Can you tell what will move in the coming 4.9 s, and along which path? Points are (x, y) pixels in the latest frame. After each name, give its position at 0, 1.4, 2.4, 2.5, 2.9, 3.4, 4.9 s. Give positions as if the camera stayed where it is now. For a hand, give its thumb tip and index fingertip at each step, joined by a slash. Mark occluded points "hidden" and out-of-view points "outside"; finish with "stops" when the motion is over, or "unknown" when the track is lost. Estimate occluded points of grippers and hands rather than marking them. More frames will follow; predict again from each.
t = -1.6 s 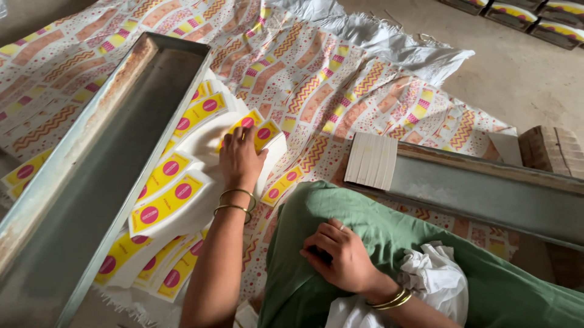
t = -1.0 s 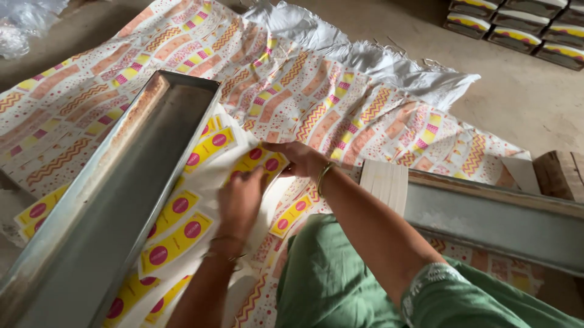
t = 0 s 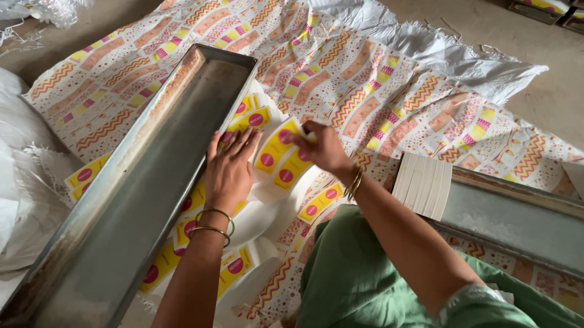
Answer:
bundle of yellow and pink paper labels: (285, 155) (446, 260) (429, 280) (400, 285) (356, 272) (355, 269) (475, 214)
left hand: (247, 159)/(257, 131) (466, 293)/(438, 247) (397, 298)/(400, 251) (371, 296)/(377, 256) (321, 279)/(304, 234) (300, 286)/(302, 245) (442, 181)/(435, 164)
right hand: (287, 144)/(297, 143) (421, 267)/(424, 249) (446, 294)/(438, 252) (425, 314)/(464, 257) (375, 281)/(373, 246) (367, 278)/(365, 249) (469, 213)/(483, 216)

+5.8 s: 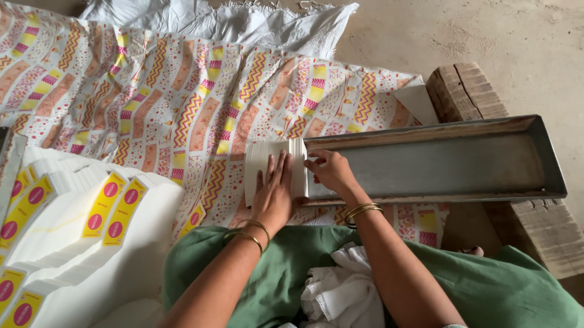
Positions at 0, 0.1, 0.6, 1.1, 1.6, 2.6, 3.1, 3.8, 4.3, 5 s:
bundle of yellow and pink paper labels: (114, 208) (114, 208) (114, 208) (114, 208) (114, 208) (114, 208) (116, 207) (145, 198) (116, 206) (101, 216)
left hand: (305, 209)/(290, 161) (306, 200)/(288, 157) (297, 212)/(296, 158) (288, 202)/(309, 167) (290, 199)/(306, 158) (234, 160)/(226, 149) (140, 206)/(111, 183) (66, 209)/(44, 188) (55, 211)/(57, 180) (12, 214)/(2, 187)
right hand: (305, 163)/(310, 156) (306, 164)/(311, 155) (302, 171)/(305, 157) (310, 170)/(308, 156) (307, 174)/(306, 153) (307, 179)/(308, 157) (250, 202)/(244, 190) (119, 174)/(144, 183) (91, 195)/(112, 188) (73, 220)/(94, 203)

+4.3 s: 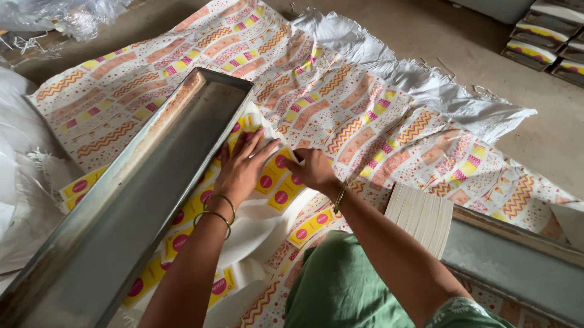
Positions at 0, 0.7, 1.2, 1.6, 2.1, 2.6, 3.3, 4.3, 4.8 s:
bundle of yellow and pink paper labels: (281, 179) (279, 182) (285, 176) (291, 178) (314, 162) (511, 278) outside outside outside
left hand: (257, 162)/(277, 141) (245, 151)/(254, 130) (249, 145)/(252, 131) (247, 144)/(252, 132) (244, 144)/(249, 130) (274, 166)/(281, 160) outside outside outside
right hand: (283, 163)/(291, 164) (273, 177)/(285, 171) (281, 184)/(285, 167) (272, 190)/(275, 175) (318, 172)/(320, 167) (556, 281)/(537, 260) outside outside outside

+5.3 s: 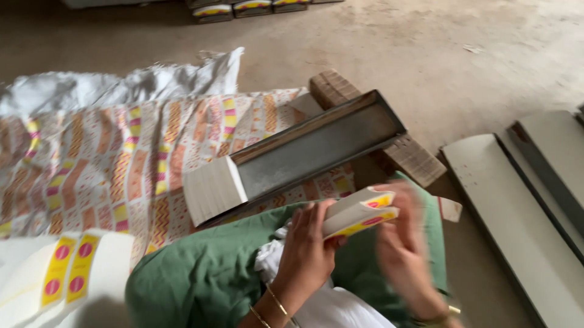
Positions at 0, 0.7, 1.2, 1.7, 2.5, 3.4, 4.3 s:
bundle of yellow and pink paper labels: (358, 212) (393, 221) (395, 221) (418, 230) (393, 212) (362, 205) (235, 177)
left hand: (341, 240)/(336, 204) (350, 208)/(363, 192) (382, 199)/(372, 165) (411, 202)/(405, 175) (341, 183)/(347, 170) (332, 196)/(336, 167) (231, 200)/(214, 172)
right hand: (386, 226)/(393, 195) (392, 235)/(410, 197) (398, 237)/(413, 206) (505, 230)/(452, 194) (400, 230)/(419, 197) (359, 213)/(367, 184) (231, 165)/(242, 162)

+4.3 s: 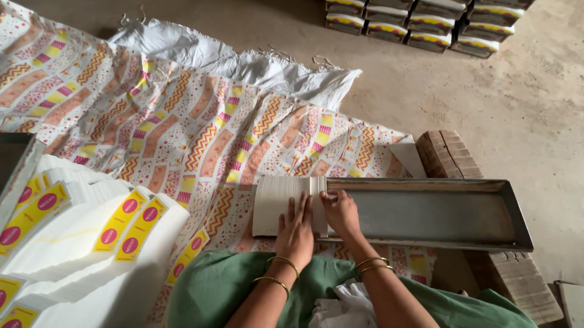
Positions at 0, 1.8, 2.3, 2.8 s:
bundle of yellow and pink paper labels: (318, 206) (329, 212) stops

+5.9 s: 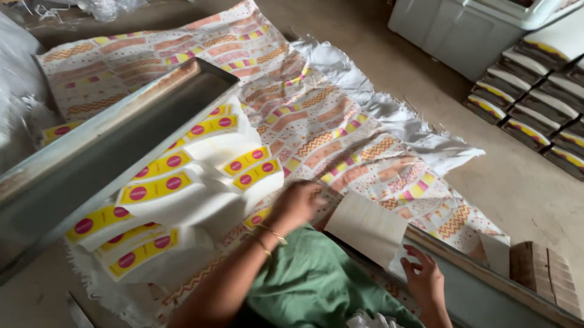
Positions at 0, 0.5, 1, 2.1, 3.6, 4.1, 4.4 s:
bundle of yellow and pink paper labels: (252, 168) (262, 166) (264, 167) (264, 176) (260, 170) (269, 169) (263, 172)
left hand: (322, 202)/(320, 190) (271, 177)/(272, 160) (272, 173)/(276, 162) (252, 146)/(261, 126) (247, 129)/(255, 126) (242, 121)/(253, 120) (239, 119)/(248, 114)
right hand: (404, 259)/(406, 244) (366, 242)/(363, 232) (289, 157)/(282, 164) (265, 158)/(278, 158) (256, 169)/(263, 168) (252, 174)/(261, 165) (255, 174)/(263, 166)

